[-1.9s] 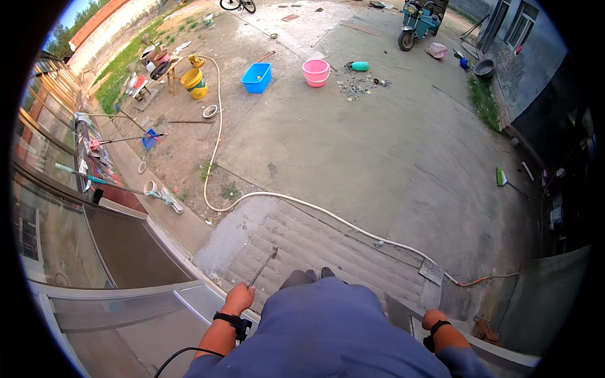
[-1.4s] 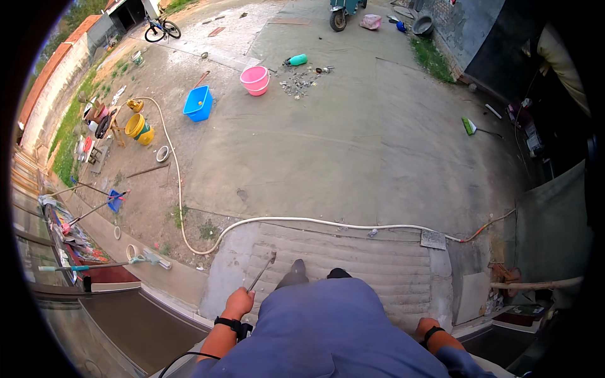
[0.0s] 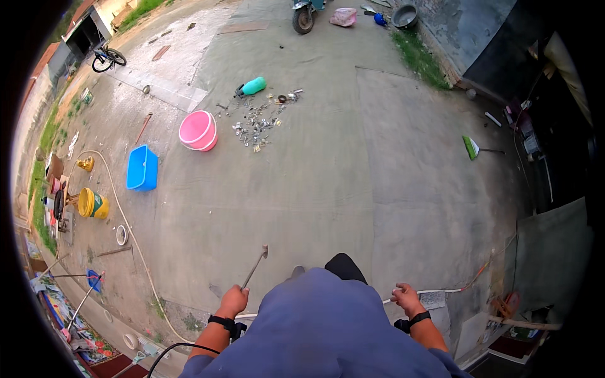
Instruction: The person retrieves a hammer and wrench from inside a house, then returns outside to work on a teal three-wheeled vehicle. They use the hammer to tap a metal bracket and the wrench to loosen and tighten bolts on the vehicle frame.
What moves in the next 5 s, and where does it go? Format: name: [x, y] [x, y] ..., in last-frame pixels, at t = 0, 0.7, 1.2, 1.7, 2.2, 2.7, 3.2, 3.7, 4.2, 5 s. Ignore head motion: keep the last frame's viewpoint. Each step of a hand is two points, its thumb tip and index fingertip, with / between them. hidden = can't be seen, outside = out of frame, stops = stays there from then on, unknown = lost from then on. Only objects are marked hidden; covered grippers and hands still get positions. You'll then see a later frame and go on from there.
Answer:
metal hammer with loop handle: [254, 268] [252, 148] [257, 65] [256, 47] [241, 32] [226, 14] [220, 6] outside outside outside
left hand: [247, 289]/[239, 293] [248, 159]/[241, 168] [253, 70]/[249, 74] [257, 47]/[254, 52] [240, 32]/[237, 36] [225, 15]/[224, 17] [219, 6]/[217, 8] outside outside outside
right hand: [393, 291]/[397, 284] [372, 101]/[373, 103] [362, 74]/[366, 80] [337, 25]/[339, 29] [309, 13]/[312, 16] [285, 4]/[287, 7] outside outside outside outside

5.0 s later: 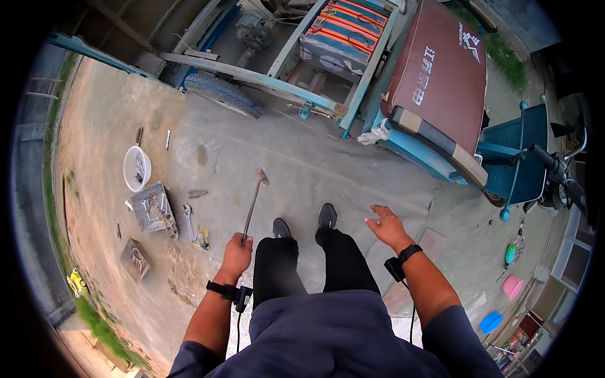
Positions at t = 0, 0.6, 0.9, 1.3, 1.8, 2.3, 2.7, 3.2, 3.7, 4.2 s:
metal hammer with loop handle: [251, 210] [267, 150] [264, 139] [265, 136] [271, 132] [279, 124] [278, 125] [281, 125] [281, 128] [277, 128]
left hand: [250, 239]/[247, 242] [263, 172]/[263, 178] [261, 162]/[261, 167] [263, 157]/[264, 162] [267, 152]/[266, 155] [275, 148]/[271, 145] [277, 148]/[275, 146] stops
right hand: [367, 220]/[374, 207] [314, 127]/[323, 107] [316, 110]/[324, 96] [315, 108]/[316, 91] [318, 105]/[316, 89] [315, 109]/[318, 89] [316, 107]/[321, 89] [317, 102]/[323, 92] stops

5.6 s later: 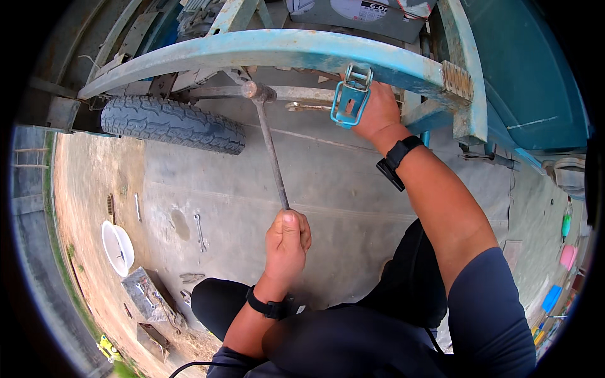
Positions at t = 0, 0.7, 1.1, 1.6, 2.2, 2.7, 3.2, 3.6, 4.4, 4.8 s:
metal hammer with loop handle: [273, 159] [242, 164] [265, 176] [277, 158] [294, 160] [261, 161] [292, 159] [286, 157] [264, 156] [280, 158]
left hand: [291, 215]/[300, 234] [273, 212]/[287, 231] [294, 220]/[302, 235] [291, 211]/[298, 230] [302, 208]/[306, 227] [286, 219]/[296, 236] [298, 206]/[304, 227] [291, 200]/[299, 223] [291, 203]/[301, 225] [298, 199]/[304, 222]
right hand: [351, 104]/[350, 92] [350, 102]/[354, 97] [351, 103]/[354, 95] [348, 102]/[354, 94] [354, 103]/[344, 82] stops

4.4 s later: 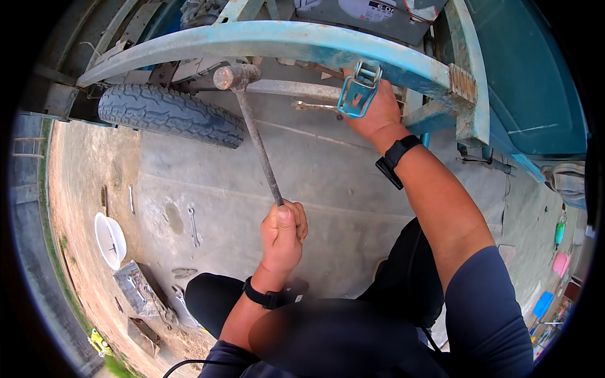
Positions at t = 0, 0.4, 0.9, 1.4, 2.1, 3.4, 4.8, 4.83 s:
metal hammer with loop handle: [261, 151] [277, 153] [277, 151] [283, 152] [278, 171] [310, 229] stops
shiny combination wrench: [320, 107] [320, 107] [320, 107] [320, 107] [320, 107] hidden [347, 120] [346, 127]
left hand: [288, 200]/[297, 222] [294, 196]/[300, 219] [288, 196]/[298, 219] [296, 193]/[305, 216] [287, 205]/[296, 224] [288, 148]/[276, 132] [318, 129]/[319, 125] [318, 131]/[319, 127]
right hand: [349, 99]/[348, 76] [343, 113]/[346, 78] [342, 118]/[345, 78] [341, 120]/[343, 78] [338, 125]/[346, 88] [333, 118]/[337, 89] [425, 98]/[442, 62] [424, 98]/[442, 62]

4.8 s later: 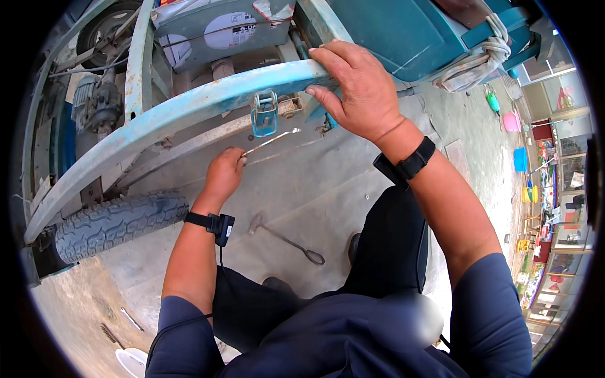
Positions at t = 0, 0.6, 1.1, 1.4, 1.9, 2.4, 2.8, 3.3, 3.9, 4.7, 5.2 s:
shiny combination wrench: [267, 143] [263, 137] [266, 128] [270, 124] [271, 120] [273, 125] [260, 132] [260, 129] [253, 129] [240, 135] [234, 139]
left hand: [243, 158]/[242, 155] [234, 161]/[233, 150] [234, 153]/[228, 150] [237, 147]/[231, 143] [237, 136]/[231, 132] [241, 143]/[235, 139] [229, 149]/[224, 147] [231, 147]/[225, 145] [224, 147]/[218, 145] [225, 145]/[218, 145] [208, 172]/[194, 173]
right hand: [316, 87]/[317, 53] [311, 86]/[317, 56] [311, 85]/[318, 58] [310, 85]/[317, 58] [311, 84]/[319, 58] [313, 82]/[319, 58] [312, 83]/[319, 57] [312, 84]/[319, 58] [313, 84]/[318, 56] [265, 144]/[258, 109] [249, 128]/[252, 115]

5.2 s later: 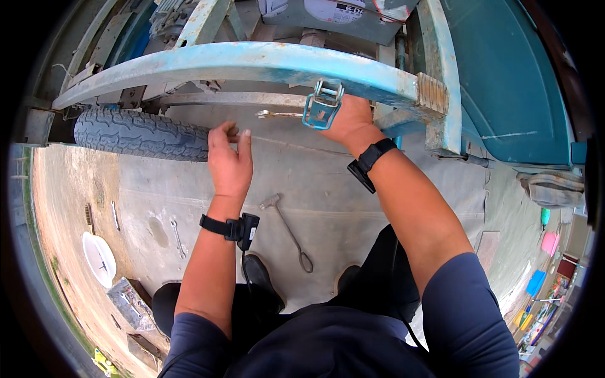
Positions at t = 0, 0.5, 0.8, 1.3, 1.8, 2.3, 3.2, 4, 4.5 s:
metal hammer with loop handle: [289, 232] [289, 232] [283, 230] [247, 217] [249, 186] [256, 162] [263, 166] [246, 164] [251, 163]
left hand: [250, 132]/[237, 125] [298, 236]/[285, 237] [291, 236]/[280, 236] [248, 218]/[253, 218] [268, 235]/[273, 236] [258, 204]/[250, 191] [270, 212]/[281, 214] [259, 211]/[271, 223] [268, 205]/[279, 219]
right hand: [312, 111]/[322, 100] [307, 118]/[319, 81] [307, 116]/[318, 93] [314, 108]/[321, 87] [312, 114]/[319, 75] [311, 109]/[317, 73] [313, 108]/[321, 85] stops

